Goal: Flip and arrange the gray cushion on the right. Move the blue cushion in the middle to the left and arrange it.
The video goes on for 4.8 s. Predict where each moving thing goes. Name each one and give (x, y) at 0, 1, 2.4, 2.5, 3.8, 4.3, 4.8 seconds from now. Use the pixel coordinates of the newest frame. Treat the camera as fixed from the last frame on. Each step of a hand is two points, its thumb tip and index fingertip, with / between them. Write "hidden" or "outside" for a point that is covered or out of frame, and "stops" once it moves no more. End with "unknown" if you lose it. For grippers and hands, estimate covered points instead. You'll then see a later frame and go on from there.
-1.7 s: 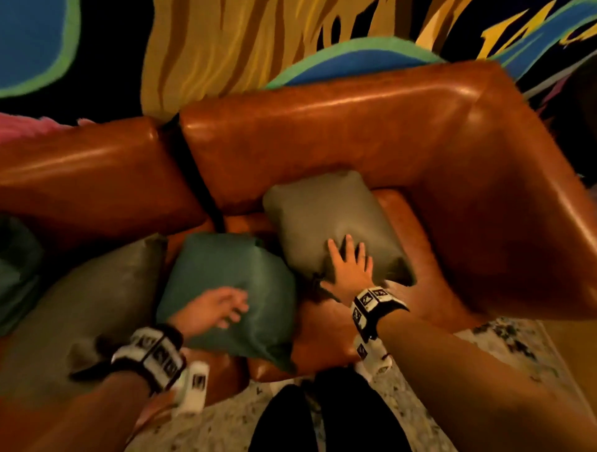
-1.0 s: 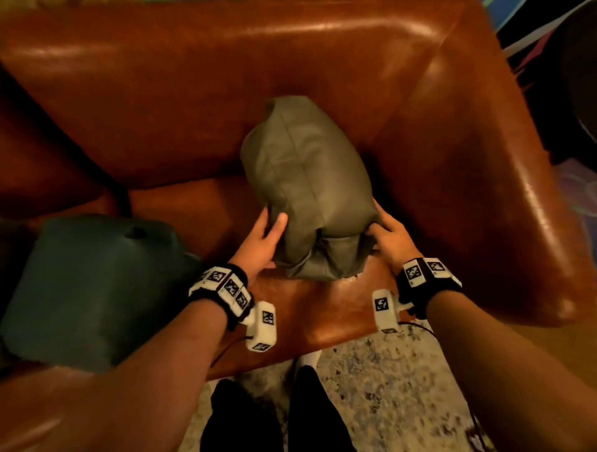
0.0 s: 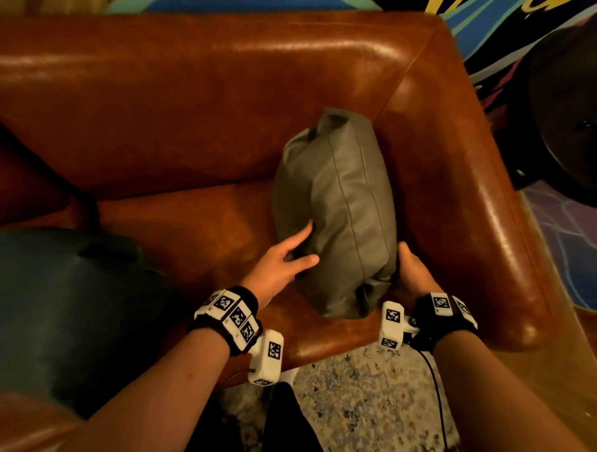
gray cushion: (338, 212) (341, 237) (335, 238) (346, 235) (341, 236) (328, 233) (328, 233)
teal blue cushion: (75, 312) (75, 312) (75, 312) (75, 312) (75, 312) (66, 312) (86, 287)
left hand: (315, 255)/(311, 223) (275, 231)/(292, 246) (291, 224)/(281, 222) (304, 220)/(298, 228) (137, 273)/(149, 268) outside outside/(9, 286)
right hand: (393, 245)/(377, 252) (394, 254)/(405, 237) (396, 232)/(372, 254) (405, 233)/(380, 254) (311, 253)/(329, 217) (126, 293)/(162, 287) (111, 277)/(142, 281)

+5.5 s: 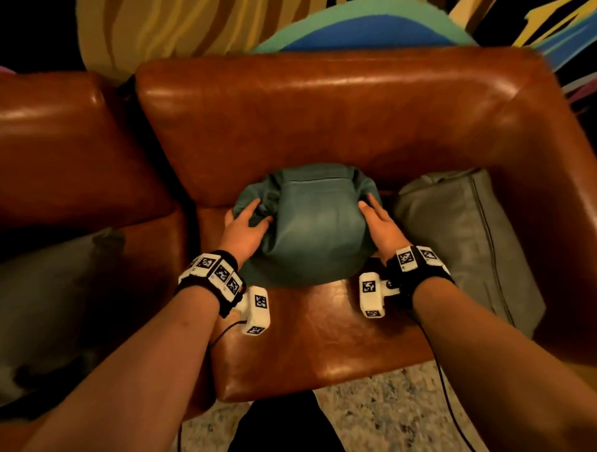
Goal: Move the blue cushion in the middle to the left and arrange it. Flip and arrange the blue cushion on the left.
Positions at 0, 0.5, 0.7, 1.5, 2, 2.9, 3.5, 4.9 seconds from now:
teal blue cushion: (310, 224) (300, 216) (300, 216) (300, 216) (300, 216) (300, 216) (300, 216) hidden
gray cushion: outside outside outside outside outside outside (19, 322) (29, 273)
left hand: (268, 217)/(257, 200) (159, 234)/(158, 221) outside outside outside outside outside outside
right hand: (354, 199)/(365, 190) (271, 172)/(270, 148) (111, 195)/(102, 163) outside outside outside (79, 273)/(117, 298) outside

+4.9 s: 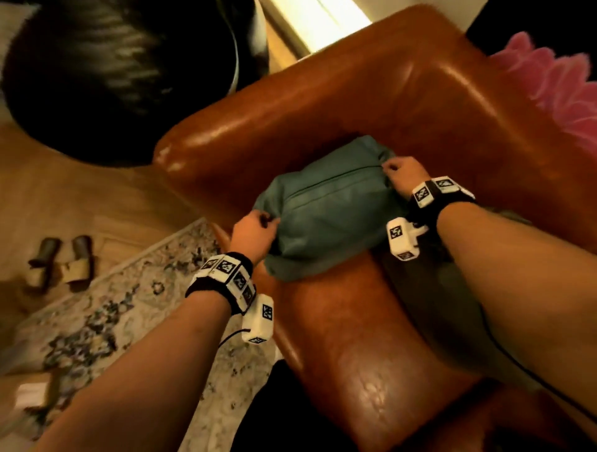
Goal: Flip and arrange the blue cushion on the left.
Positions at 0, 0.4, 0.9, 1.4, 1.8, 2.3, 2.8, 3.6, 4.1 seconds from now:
teal blue cushion: (328, 207) (328, 207) (329, 206) (329, 223) (333, 210) (355, 201) (335, 198) (341, 196) (383, 181)
left hand: (276, 221)/(274, 222) (283, 223)/(278, 216) (243, 222)/(253, 212) (248, 221)/(249, 227) (244, 196)/(244, 208) (242, 212)/(245, 206) (256, 206)/(252, 207) (238, 207)/(232, 242) (354, 143)/(337, 137)
right hand: (389, 171)/(380, 176) (374, 182)/(376, 182) (427, 156)/(433, 153) (411, 155)/(410, 182) (412, 156)/(420, 171) (451, 149)/(460, 150) (382, 189)/(401, 163) (442, 125)/(441, 145) (364, 105)/(371, 103)

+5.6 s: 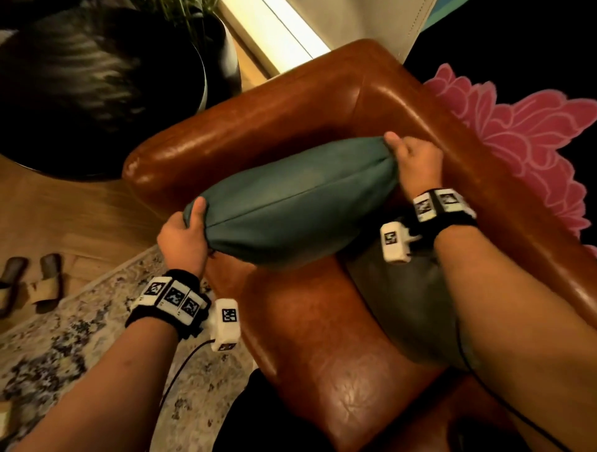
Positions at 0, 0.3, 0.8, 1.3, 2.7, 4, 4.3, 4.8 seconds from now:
teal blue cushion: (297, 201) (285, 209) (287, 206) (299, 201) (328, 202) (293, 222) (290, 215) (292, 214)
left hand: (199, 198)/(197, 230) (182, 199)/(189, 215) (197, 190)/(203, 207) (228, 158)/(220, 190) (265, 165)/(265, 184) (184, 210)/(190, 219) (212, 206)/(204, 219) (205, 216)/(198, 229)
right hand: (389, 136)/(390, 163) (392, 137)/(396, 136) (365, 155)/(387, 159) (315, 171)/(346, 129) (260, 210)/(274, 159) (369, 180)/(376, 178) (344, 166)/(365, 143) (363, 162)/(377, 141)

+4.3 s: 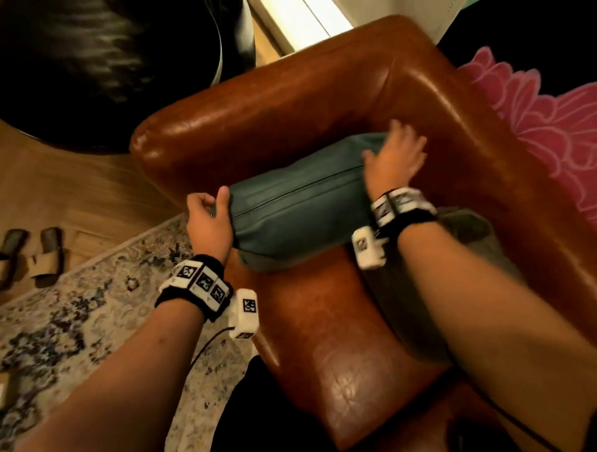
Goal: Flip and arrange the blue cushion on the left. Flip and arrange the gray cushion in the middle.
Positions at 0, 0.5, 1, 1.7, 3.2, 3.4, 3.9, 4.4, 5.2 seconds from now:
teal blue cushion: (303, 203) (305, 199) (320, 191) (310, 194) (311, 197) (330, 190) (319, 198) (434, 198) (434, 198)
gray cushion: (429, 284) (429, 284) (429, 284) (429, 284) (429, 284) (429, 284) (429, 284) (468, 295) (479, 291)
left hand: (223, 188)/(214, 201) (215, 198)/(207, 212) (217, 188)/(220, 215) (220, 199)/(213, 230) (214, 198)/(211, 231) (208, 197)/(214, 222) (203, 194)/(198, 222) (433, 225)/(433, 229) (440, 210)/(417, 210)
right hand: (366, 154)/(390, 130) (386, 150)/(401, 129) (313, 167)/(328, 137) (397, 143)/(402, 143) (398, 146)/(407, 144) (251, 208)/(258, 173) (451, 174)/(455, 162) (517, 346)/(512, 340) (525, 346)/(531, 356)

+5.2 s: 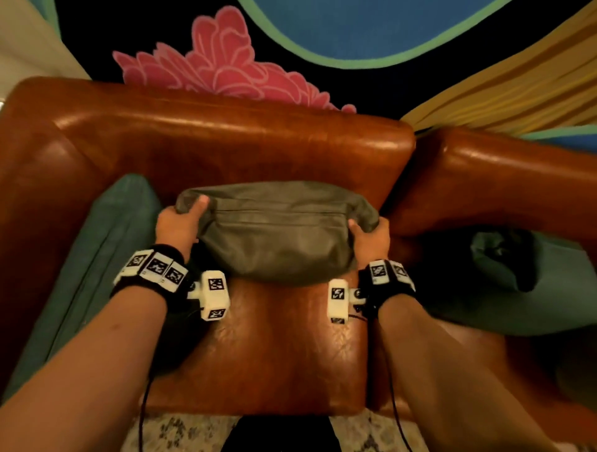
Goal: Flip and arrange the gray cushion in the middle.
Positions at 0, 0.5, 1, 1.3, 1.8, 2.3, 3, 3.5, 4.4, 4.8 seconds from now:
gray cushion: (278, 228) (278, 227) (286, 228) (287, 233) (280, 224) (287, 190) (321, 216) (297, 225) (365, 212) (374, 217)
left hand: (205, 199)/(200, 211) (194, 184)/(194, 208) (174, 182)/(174, 216) (188, 189)/(181, 215) (178, 178)/(168, 187) (254, 125)/(251, 150) (235, 167)/(232, 184) (201, 170)/(178, 200) (228, 202)/(215, 210) (270, 211)/(268, 228)
right hand: (348, 222)/(361, 221) (359, 206)/(364, 215) (401, 191)/(404, 214) (393, 212)/(396, 221) (388, 189)/(395, 199) (386, 172)/(412, 154) (453, 185)/(435, 205) (409, 197)/(407, 220) (458, 148)/(447, 164) (481, 174)/(465, 183)

